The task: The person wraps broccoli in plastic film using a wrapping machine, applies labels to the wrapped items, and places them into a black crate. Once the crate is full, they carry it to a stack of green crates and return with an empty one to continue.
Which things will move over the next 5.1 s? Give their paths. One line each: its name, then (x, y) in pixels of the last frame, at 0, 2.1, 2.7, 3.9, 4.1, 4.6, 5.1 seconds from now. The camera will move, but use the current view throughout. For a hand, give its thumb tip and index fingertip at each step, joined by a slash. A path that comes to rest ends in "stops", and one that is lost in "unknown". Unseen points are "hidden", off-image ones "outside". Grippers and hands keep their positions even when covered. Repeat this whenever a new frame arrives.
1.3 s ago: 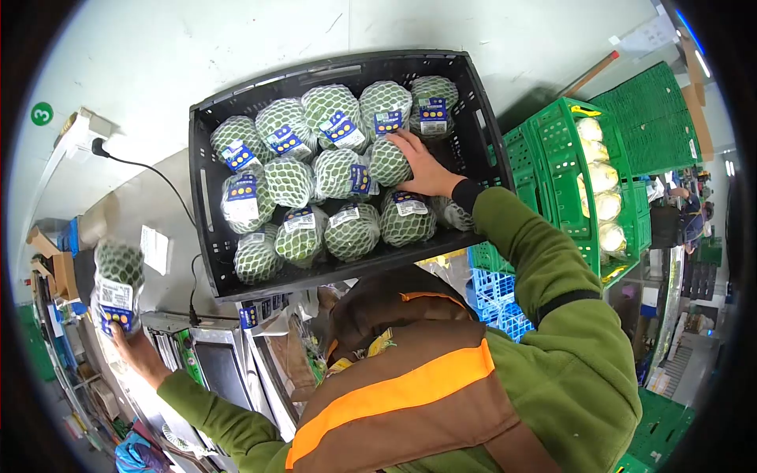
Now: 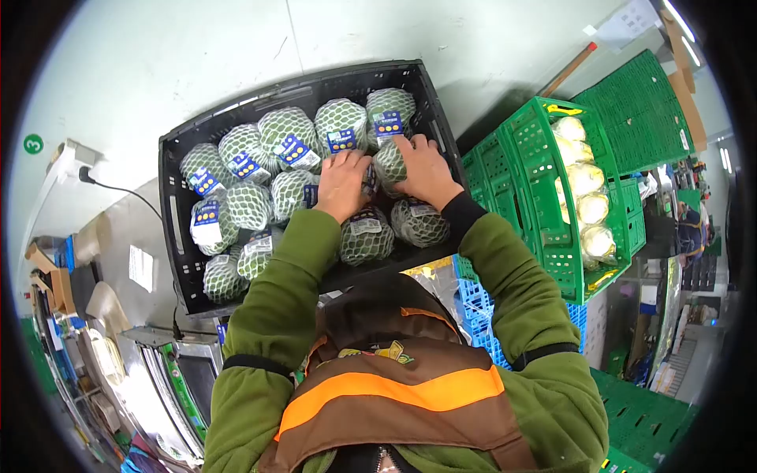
black crate of labelled broccoli: (310, 187) hidden (398, 190) (386, 170) (390, 175) (382, 156) (351, 126)
wrapped broccoli with blue label: (352, 177) (383, 243) stops
wrapped broccoli with blue label: (396, 166) (342, 251) stops

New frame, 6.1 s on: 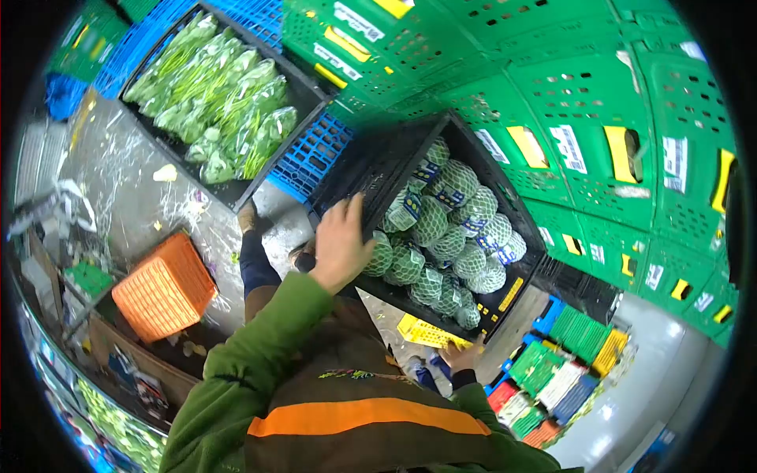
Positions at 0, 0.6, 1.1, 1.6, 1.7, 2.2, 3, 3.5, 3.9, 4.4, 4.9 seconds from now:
black crate of labelled broccoli: (440, 231) (444, 229) (358, 186) stops
left hand: (370, 236)/(356, 197) (358, 233)/(347, 218) (170, 279)/(171, 279) (108, 321)/(110, 321) (106, 304)/(110, 301) (57, 303)/(58, 304) unknown
right hand: (480, 335)/(458, 331) (440, 311)/(439, 311) (359, 325)/(364, 318) (195, 187)/(199, 195) (165, 161)/(169, 165) unknown

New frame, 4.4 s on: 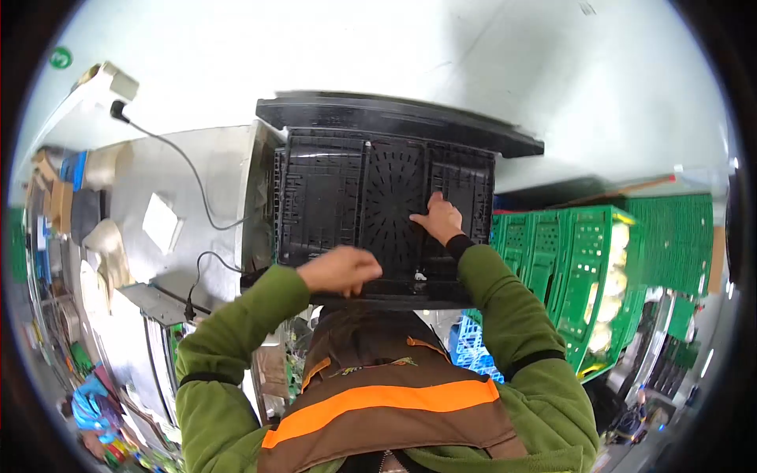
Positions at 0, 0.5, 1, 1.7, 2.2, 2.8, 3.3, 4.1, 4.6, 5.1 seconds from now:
black folding crate: (388, 207) (432, 222) (486, 421) (426, 365) (413, 356) (413, 358) (409, 352) (454, 381) (500, 331) (420, 159)
left hand: (375, 281)/(372, 272) (358, 255)/(370, 250) (375, 353)/(392, 357) (431, 345)/(435, 340) (436, 347)/(424, 352) (433, 353)/(425, 359) (425, 336)/(424, 344) (412, 381)/(413, 363) (385, 400)/(394, 389) (336, 301)/(340, 286)
right hand: (412, 216)/(432, 214) (553, 242)/(545, 251) outside (412, 393)/(416, 391) (388, 403)/(383, 400) (405, 408)/(399, 404) (402, 401)/(402, 398) (485, 415)/(485, 412) (472, 461)/(528, 435) (403, 330)/(411, 302)

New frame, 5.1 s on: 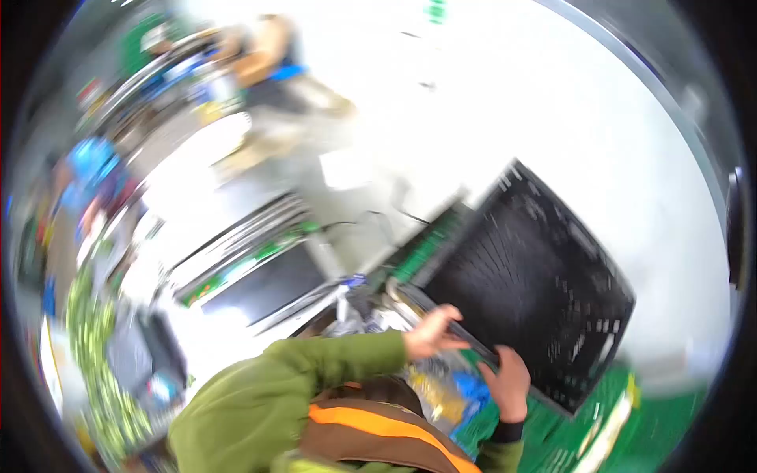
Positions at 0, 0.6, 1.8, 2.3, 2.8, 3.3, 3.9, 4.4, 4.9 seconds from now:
black folding crate: (526, 284) (469, 266) hidden (451, 243) stops
broccoli in white foam net: hidden (136, 269) (140, 252) (187, 211) (200, 211) (200, 211) (200, 208) (197, 232) (247, 313)
left hand: (458, 317)/(459, 313) (373, 319)/(383, 327) (143, 261)/(147, 275) (181, 227)/(186, 242) (167, 276)/(165, 277) (177, 273)/(176, 272) (183, 211)/(183, 199) (192, 254)/(192, 228) (225, 323)/(245, 334)
right hand: (479, 367)/(496, 350) (591, 202)/(600, 194) (143, 248)/(142, 229) (175, 201)/(190, 187) (262, 200)/(269, 194) (243, 224)/(245, 222) (219, 192)/(217, 178) (220, 229)/(216, 213) (273, 285)/(278, 314)

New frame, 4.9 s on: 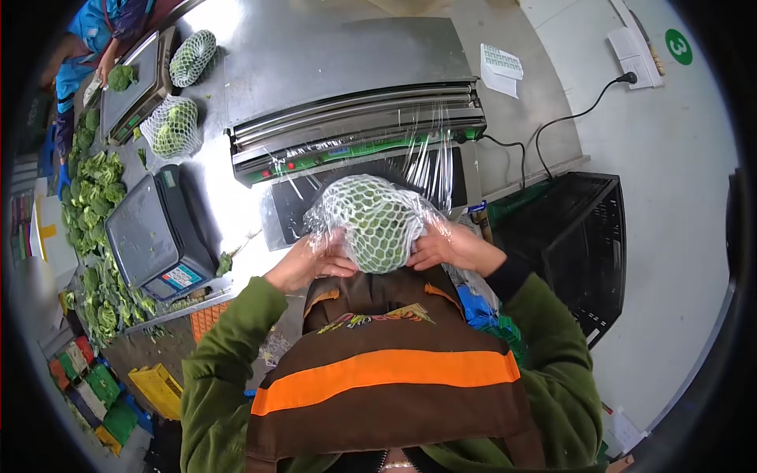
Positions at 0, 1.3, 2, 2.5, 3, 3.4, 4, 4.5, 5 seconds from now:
black folding crate: (565, 254) (565, 254) (565, 254) (565, 254) (565, 254) (565, 254) (612, 264) stops
broccoli in white foam net: (369, 222) (361, 273) (324, 298) (298, 308) (407, 251) (679, 280) (649, 222) (645, 214) (641, 217)
left hand: (336, 232)/(351, 245) (367, 264)/(375, 252) (321, 264)/(342, 250) (295, 292)/(275, 244) (405, 284)/(406, 231) (583, 270)/(590, 222) (566, 241)/(576, 218) (565, 224)/(573, 205) (572, 232)/(578, 201)
right hand: (432, 205)/(407, 231) (369, 273)/(356, 262) (301, 201)/(317, 197) (332, 266)/(327, 246) (426, 292)/(464, 209) (626, 263)/(643, 264) (596, 213)/(610, 218) (594, 202)/(609, 207) (588, 204)/(600, 203)

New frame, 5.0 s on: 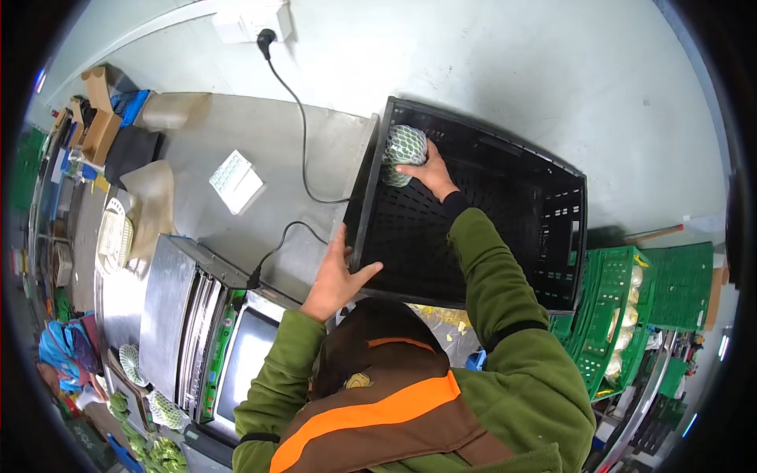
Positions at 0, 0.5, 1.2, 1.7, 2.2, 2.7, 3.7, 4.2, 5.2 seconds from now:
black folding crate: (471, 210) (350, 254) stops
broccoli in white foam net: (167, 409) (167, 409) (157, 403) (126, 392) (144, 343) (143, 339) (143, 339) (196, 389) (278, 387)
right hand: (398, 170)/(420, 140) (383, 134)/(393, 119) (145, 403)/(137, 383) (123, 397)/(105, 375) (133, 351)/(124, 331) (190, 315)/(182, 311) (149, 322)/(124, 320) (201, 379)/(211, 373) (287, 368)/(294, 367)

